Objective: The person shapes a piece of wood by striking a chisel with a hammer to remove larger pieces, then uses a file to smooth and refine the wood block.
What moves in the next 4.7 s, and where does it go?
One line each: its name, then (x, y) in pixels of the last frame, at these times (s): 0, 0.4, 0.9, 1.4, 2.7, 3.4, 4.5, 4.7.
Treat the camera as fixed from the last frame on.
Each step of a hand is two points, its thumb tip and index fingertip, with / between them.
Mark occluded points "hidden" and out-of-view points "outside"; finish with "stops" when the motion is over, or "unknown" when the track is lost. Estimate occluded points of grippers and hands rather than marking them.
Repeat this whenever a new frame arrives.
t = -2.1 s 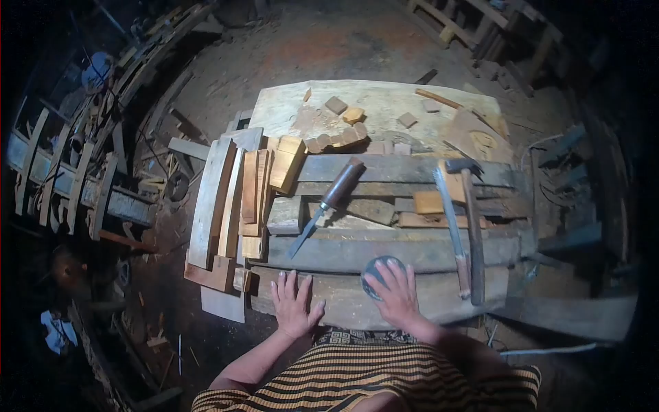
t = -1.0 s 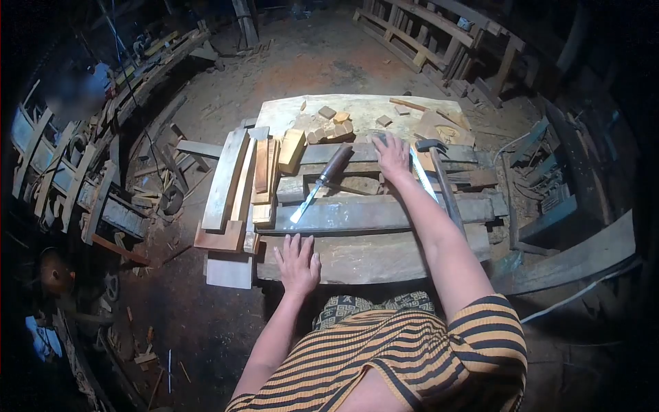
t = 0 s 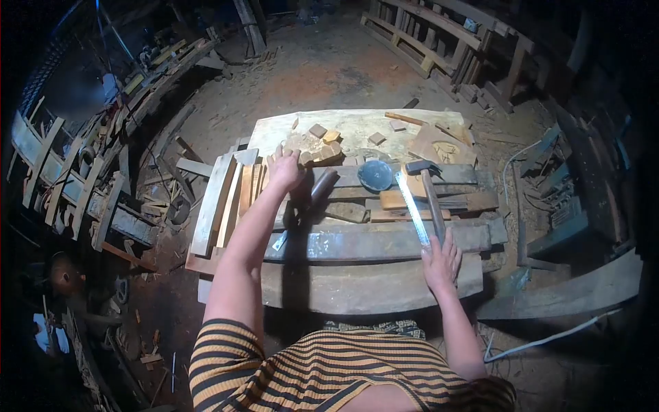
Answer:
carved yellow wood block: (320, 153) (322, 154) (339, 152) (365, 239) (370, 230) stops
long metal file with wooden handle: (418, 224) (418, 226) (417, 230) (416, 230) (399, 271) (385, 243) (391, 251) (373, 217)
left hand: (301, 171)/(297, 153) (303, 160)/(302, 156) (322, 167)/(315, 157) (351, 265)/(344, 240) (368, 256)/(356, 231) stops
right hand: (425, 254)/(434, 236) (425, 253)/(435, 236) (426, 254)/(435, 245) (426, 254)/(433, 250) (409, 310)/(414, 305) (401, 284)/(402, 278) (403, 288)/(405, 282) (389, 258)/(390, 252)

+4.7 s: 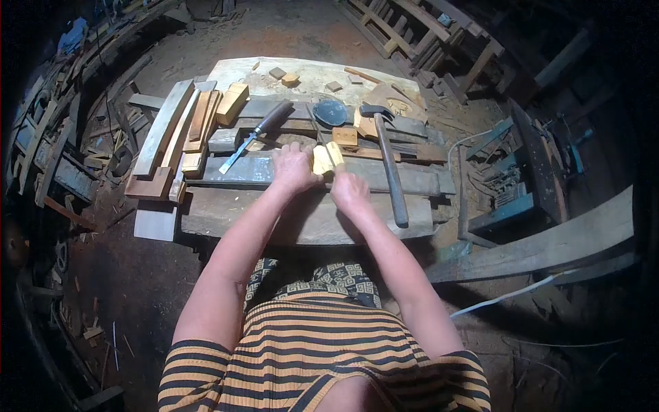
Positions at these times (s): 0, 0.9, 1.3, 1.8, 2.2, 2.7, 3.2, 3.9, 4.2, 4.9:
long metal file with wooden handle: (325, 147) (352, 205) (339, 180) (324, 146) (332, 165) (346, 190) (353, 198) (341, 179) (333, 164) (346, 194)
right hand: (342, 183)/(342, 178) (365, 238)/(368, 232) (354, 215)/(355, 209) (343, 181)/(344, 178) (350, 199)/(351, 193) (365, 223)/(364, 218) (374, 241)/(374, 236) (360, 214)/(361, 212) (351, 200)/(353, 198) (364, 229)/(364, 224)

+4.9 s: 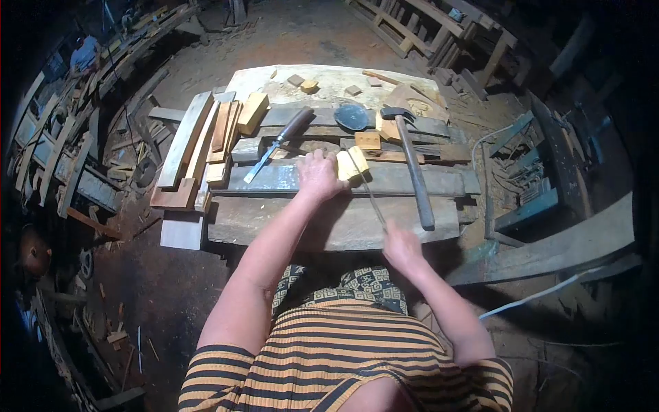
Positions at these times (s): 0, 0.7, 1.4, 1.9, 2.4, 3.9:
carved yellow wood block: (346, 165) (345, 165) (345, 166) (345, 165) (335, 172) (335, 172)
long metal file with wooden handle: (372, 199) (373, 199) (352, 161) (362, 177) (348, 156) (345, 151)
left hand: (344, 183)/(331, 161) (344, 185)/(331, 160) (343, 186)/(332, 159) (345, 185)/(332, 160) (458, 267)/(474, 246) (495, 329)/(484, 320)
right hand: (390, 234)/(390, 229) (390, 236)/(393, 232) (373, 199)/(374, 193) (383, 214)/(383, 209) (361, 184)/(362, 180) (359, 182)/(361, 178)

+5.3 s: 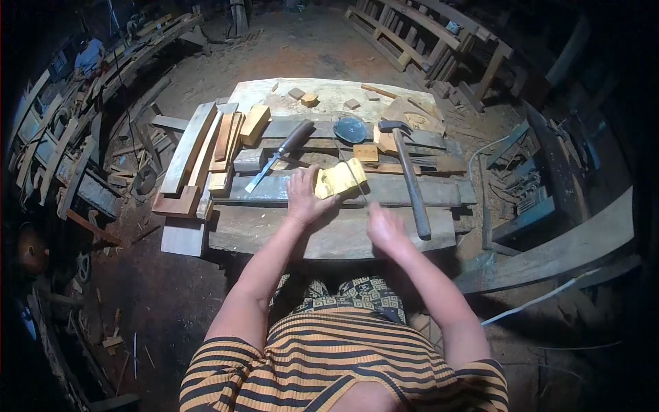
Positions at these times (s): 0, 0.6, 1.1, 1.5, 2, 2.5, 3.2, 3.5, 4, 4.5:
long metal file with wooden handle: (356, 182) (362, 189) (375, 213) (355, 173) (349, 166) (359, 183) (347, 163) (376, 216) (353, 166) (372, 205)
right hand: (375, 216)/(375, 214) (381, 225)/(383, 222) (389, 246)/(391, 243) (373, 206)/(375, 205) (368, 201)/(371, 199) (379, 219)/(381, 215) (368, 198)/(369, 197) (390, 251)/(393, 248) (370, 202)/(373, 201) (385, 235)/(388, 233)

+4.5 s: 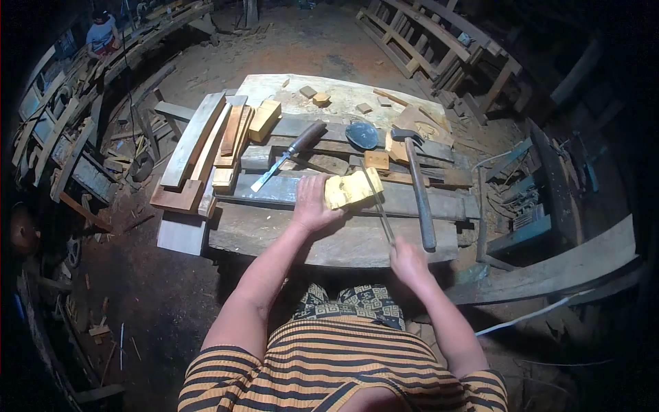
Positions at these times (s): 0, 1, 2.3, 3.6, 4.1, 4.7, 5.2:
long metal file with wooden handle: (382, 214) (367, 177) (367, 178) (382, 210) (373, 186) (373, 187) (365, 167)
right hand: (393, 246)/(396, 244) (386, 218)/(386, 216) (386, 214)/(385, 211) (394, 244)/(397, 242) (389, 224)/(389, 221) (389, 227)/(390, 225) (381, 205)/(382, 204)

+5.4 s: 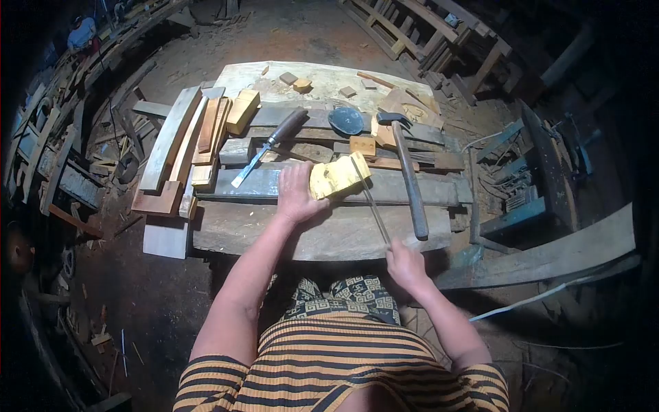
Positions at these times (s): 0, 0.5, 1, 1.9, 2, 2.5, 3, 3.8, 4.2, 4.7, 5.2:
long metal file with wooden handle: (374, 208) (368, 193) (355, 165) (369, 195) (354, 162) (369, 192) (376, 207) (353, 159) (372, 200) (378, 212) (380, 215)
right hand: (388, 245)/(390, 241) (385, 231)/(385, 229) (374, 204)/(374, 202) (385, 231)/(387, 227) (372, 201)/(373, 199) (385, 229)/(387, 226) (391, 243)/(393, 241) (369, 199)/(372, 199) (387, 236)/(389, 231) (391, 249)/(393, 247) (393, 253)/(396, 248)

